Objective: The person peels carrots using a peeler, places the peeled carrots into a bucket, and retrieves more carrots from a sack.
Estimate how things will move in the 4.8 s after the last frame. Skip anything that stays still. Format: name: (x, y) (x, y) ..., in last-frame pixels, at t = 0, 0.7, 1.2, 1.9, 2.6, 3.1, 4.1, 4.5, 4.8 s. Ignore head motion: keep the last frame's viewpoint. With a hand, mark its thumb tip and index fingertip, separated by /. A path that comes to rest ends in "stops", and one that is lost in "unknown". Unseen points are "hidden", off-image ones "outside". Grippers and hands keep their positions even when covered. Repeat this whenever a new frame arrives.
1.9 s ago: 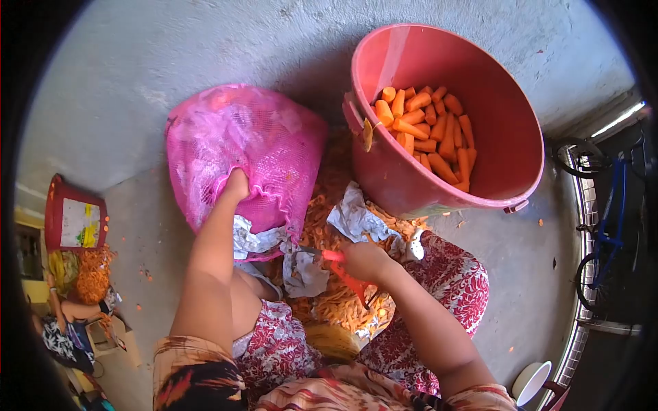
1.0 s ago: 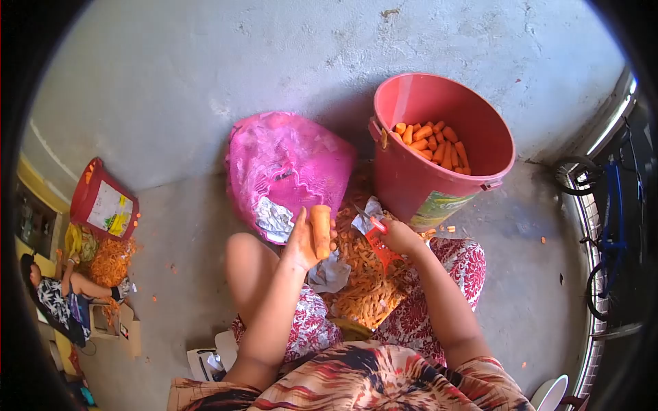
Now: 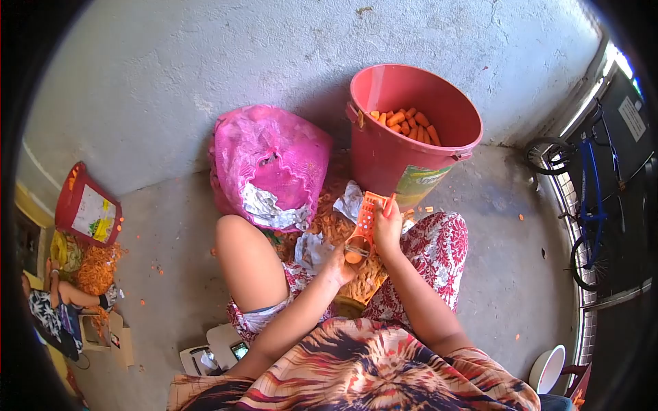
orange plastic peeler: (366, 223) (362, 225) (361, 227) (362, 225) (398, 198) (359, 230) (360, 231) (387, 201) (372, 218)
small red-handled knife: (390, 203) (386, 206) (383, 209) (384, 206) (424, 187) (379, 211) (379, 213) (412, 189) (396, 200)
left hand: (348, 233)/(358, 234) (349, 240)/(360, 237) (349, 238)/(361, 239) (344, 233)/(358, 235) (354, 243)/(367, 250) (348, 239)/(361, 240) (348, 235)/(363, 236) (355, 244)/(369, 251) (347, 237)/(359, 240)
right hand: (379, 202)/(378, 205) (374, 205)/(375, 207) (372, 206)/(375, 207) (373, 205)/(374, 208) (415, 187)/(414, 193) (369, 209)/(372, 209) (369, 209)/(371, 213) (402, 189)/(401, 194) (384, 198)/(383, 201)

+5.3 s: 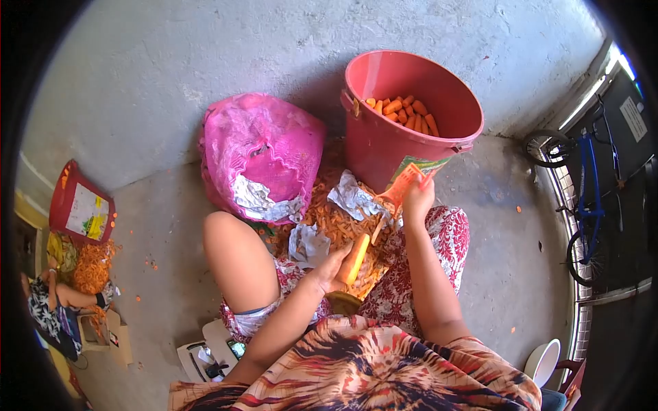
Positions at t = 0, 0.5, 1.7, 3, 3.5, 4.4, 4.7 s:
orange plastic peeler: (399, 187) (352, 226) (398, 186) (357, 221) (349, 229) (366, 207) (353, 218)
small red-handled knife: (428, 177) (374, 205) (426, 175) (381, 199) (369, 206) (387, 198) (375, 205)
left hand: (351, 240)/(365, 253) (340, 229)/(356, 231) (355, 245)/(369, 255) (343, 229)/(355, 231) (341, 227)/(355, 232) (339, 233)/(351, 234) (337, 231)/(349, 231)
right hand: (416, 175)/(415, 183) (362, 203)/(364, 207) (415, 173)/(414, 178) (367, 197)/(368, 201) (358, 206)/(362, 208) (369, 196)/(371, 192) (357, 205)/(354, 204)

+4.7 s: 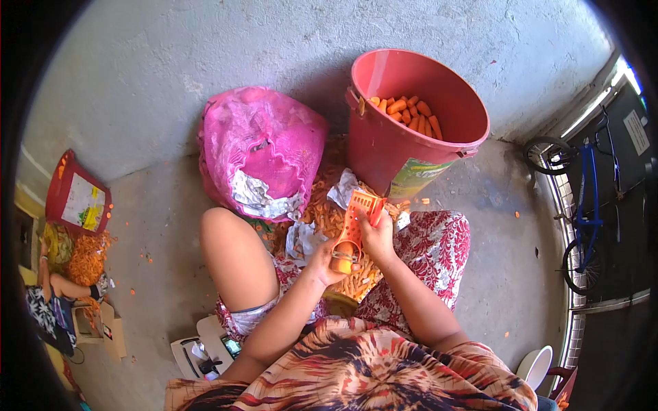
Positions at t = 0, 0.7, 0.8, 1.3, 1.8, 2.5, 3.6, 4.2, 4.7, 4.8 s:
orange plastic peeler: (355, 222) (350, 227) (348, 227) (388, 192) (347, 229) (362, 220) (349, 230) (396, 193) (346, 233) (347, 230)
small red-handled knife: (378, 210) (374, 213) (373, 214) (410, 187) (369, 213) (389, 203) (368, 213) (422, 183) (361, 215) (363, 213)
left hand: (338, 234)/(350, 235) (337, 227)/(353, 227) (339, 228)/(353, 227) (344, 237)/(358, 248) (342, 233)/(354, 237) (341, 232)/(354, 236) (342, 234)/(353, 235) (347, 237)/(360, 242) (338, 235)/(350, 232) (339, 235)/(352, 233)
right hand: (359, 209)/(356, 207) (355, 214)/(356, 208) (351, 217)/(352, 212) (396, 186)/(395, 188) (351, 217)/(351, 212) (372, 203)/(370, 204) (352, 216)/(352, 211) (400, 186)/(397, 187) (349, 220)/(349, 215) (352, 215)/(352, 216)

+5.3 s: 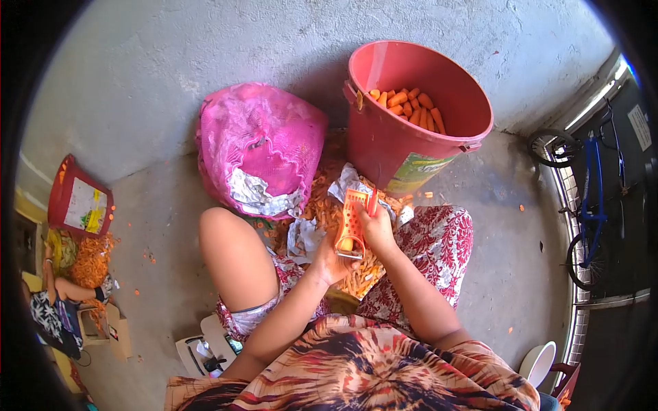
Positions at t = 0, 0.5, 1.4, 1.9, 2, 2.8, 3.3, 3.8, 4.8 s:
carrot: (345, 244) (343, 234) (348, 248) (359, 250) (355, 243) (354, 243) (333, 227) (337, 229) (354, 231)
orange plastic peeler: (352, 220) (363, 212) (355, 216) (402, 183) (397, 186) (395, 190) (361, 250) (362, 250) (363, 214)
small red-handled knife: (373, 200) (389, 193) (378, 202) (425, 177) (421, 178) (415, 184) (354, 227) (356, 227) (370, 211)
left hand: (338, 225)/(356, 229) (339, 224)/(356, 229) (337, 228)/(356, 238) (351, 239)/(368, 253) (349, 234)/(365, 246) (357, 244)/(362, 251) (337, 238)/(330, 223) (344, 241)/(340, 226) (355, 245)/(348, 224)
right hand: (357, 204)/(353, 203) (371, 196)/(367, 199) (361, 202)/(359, 201) (410, 177)/(409, 178) (406, 178)/(404, 178) (403, 183)/(405, 186) (364, 240)/(364, 232) (365, 238)/(367, 235) (362, 221)/(361, 220)

